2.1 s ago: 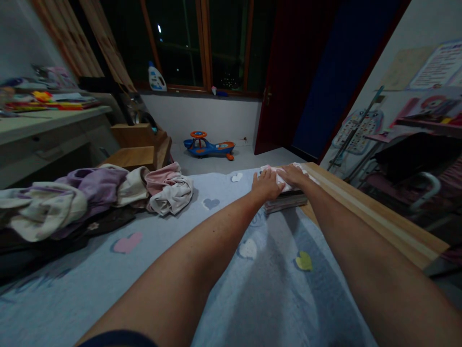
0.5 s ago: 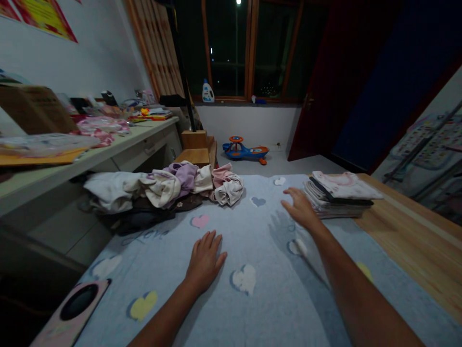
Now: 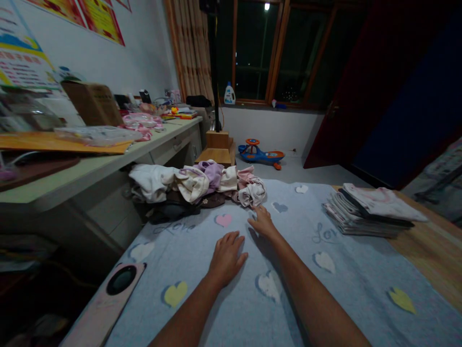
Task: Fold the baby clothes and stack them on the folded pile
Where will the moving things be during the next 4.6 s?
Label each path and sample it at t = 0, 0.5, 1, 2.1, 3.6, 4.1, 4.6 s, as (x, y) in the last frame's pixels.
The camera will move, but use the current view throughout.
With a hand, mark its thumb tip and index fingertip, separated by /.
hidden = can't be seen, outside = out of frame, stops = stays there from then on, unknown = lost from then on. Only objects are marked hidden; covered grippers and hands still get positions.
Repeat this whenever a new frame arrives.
white baby shirt with pink sleeves: (251, 190) (249, 190) (259, 198) (254, 250) (253, 261) (241, 253) (239, 252)
left hand: (245, 254)/(245, 238) (243, 255)/(244, 240) (243, 255)/(245, 240) (238, 245)/(239, 246) (269, 226)/(269, 216) (214, 229)/(215, 217) (211, 222)/(216, 212)
right hand: (250, 220)/(251, 207) (250, 209)/(251, 197) (271, 217)/(271, 212) (283, 229)/(282, 220) (280, 235)/(277, 221) (284, 233)/(281, 225) (285, 219)/(280, 211)

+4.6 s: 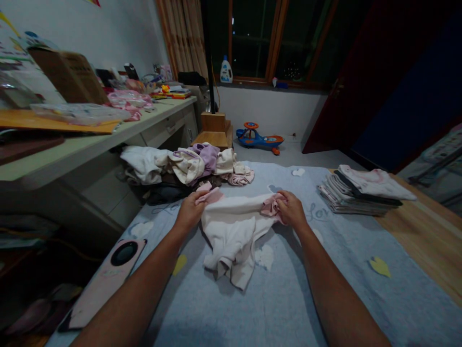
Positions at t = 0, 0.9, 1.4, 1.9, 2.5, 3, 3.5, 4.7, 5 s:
white baby shirt with pink sleeves: (234, 229) (236, 222) (239, 230) (241, 237) (240, 250) (242, 252) (242, 251) stops
left hand: (206, 203)/(211, 193) (216, 263)/(229, 248) (212, 251)/(212, 237) (200, 264)/(204, 261) (181, 296)/(190, 296) (200, 226)/(200, 217) unknown
right hand: (279, 199)/(274, 193) (257, 239)/(256, 228) (266, 249)/(267, 229) (286, 263)/(282, 245) (289, 288)/(279, 276) (282, 226)/(276, 219) (293, 205)/(291, 206) (269, 200)/(268, 199) (272, 196)/(271, 195)

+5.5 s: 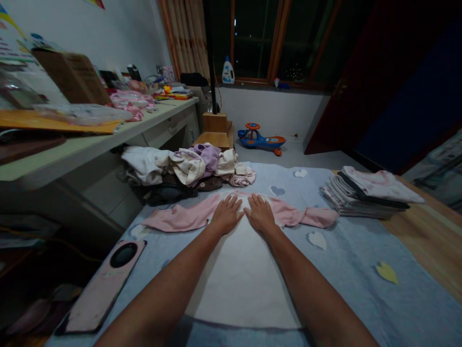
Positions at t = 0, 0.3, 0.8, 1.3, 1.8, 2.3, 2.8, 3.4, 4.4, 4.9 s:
left hand: (243, 212)/(242, 202) (239, 214)/(232, 200) (215, 213)/(217, 208) (205, 219)/(212, 214) (202, 219)/(203, 219) (197, 217)/(204, 213) (201, 219)/(207, 215) (197, 219)/(201, 211) (201, 235)/(208, 223) (205, 234)/(209, 227)
right hand: (246, 208)/(249, 197) (253, 205)/(262, 194) (257, 205)/(261, 196) (258, 227)/(257, 215) (186, 325)/(196, 291) (203, 290)/(193, 288) (191, 291)/(196, 299) (185, 320)/(185, 320) (222, 263)/(217, 247) (222, 264)/(217, 247)

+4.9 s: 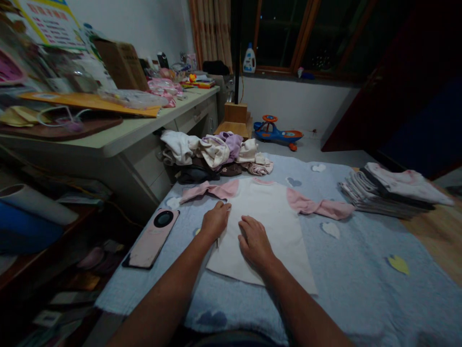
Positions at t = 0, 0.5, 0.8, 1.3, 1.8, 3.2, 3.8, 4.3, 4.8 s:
left hand: (227, 212)/(230, 207) (227, 213)/(229, 201) (229, 214)/(229, 202) (248, 210)/(246, 198) (248, 201)/(242, 192) (250, 198)/(248, 188) (256, 195)/(255, 187) (245, 205)/(244, 195) (237, 214)/(237, 202)
right hand: (242, 238)/(238, 224) (273, 220)/(278, 207) (275, 220)/(280, 208) (275, 219)/(280, 208) (275, 219)/(280, 208) (277, 219)/(283, 208) (286, 217)/(287, 209) (302, 214)/(297, 210) (280, 212)/(276, 211)

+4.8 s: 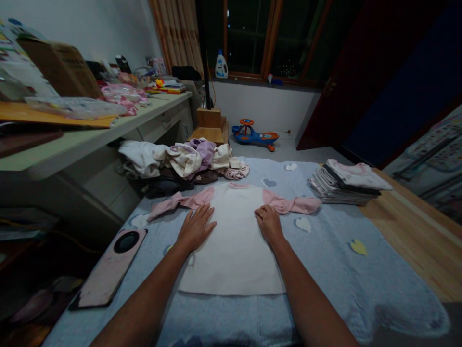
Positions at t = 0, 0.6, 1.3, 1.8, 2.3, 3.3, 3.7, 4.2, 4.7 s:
left hand: (214, 223)/(214, 210) (212, 222)/(212, 211) (199, 244)/(202, 226) (194, 251)/(203, 242) (203, 256)/(205, 246) (219, 233)/(222, 223) (222, 236)/(221, 219) (222, 235)/(221, 219) (223, 223)/(222, 218)
right hand: (257, 215)/(254, 213) (283, 208)/(279, 212) (276, 234)/(279, 236) unknown

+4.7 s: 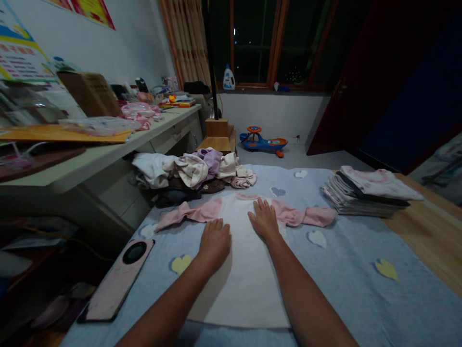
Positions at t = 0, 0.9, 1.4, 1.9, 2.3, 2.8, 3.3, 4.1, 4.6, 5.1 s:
left hand: (229, 235)/(229, 230) (238, 210)/(236, 198) (238, 206)/(234, 196) (228, 201)/(227, 198) (226, 205)/(232, 203) (230, 199)/(231, 200) (240, 207)/(242, 199) (224, 202)/(222, 199) (222, 202)/(218, 203) unknown
right hand: (250, 213)/(254, 202) (250, 213)/(258, 201) (251, 212)/(258, 201) (251, 212)/(258, 201) (257, 209)/(260, 196) (261, 206)/(258, 204) (255, 210)/(260, 200) (260, 208)/(261, 200) (266, 209)/(266, 201) (270, 207)/(266, 203)

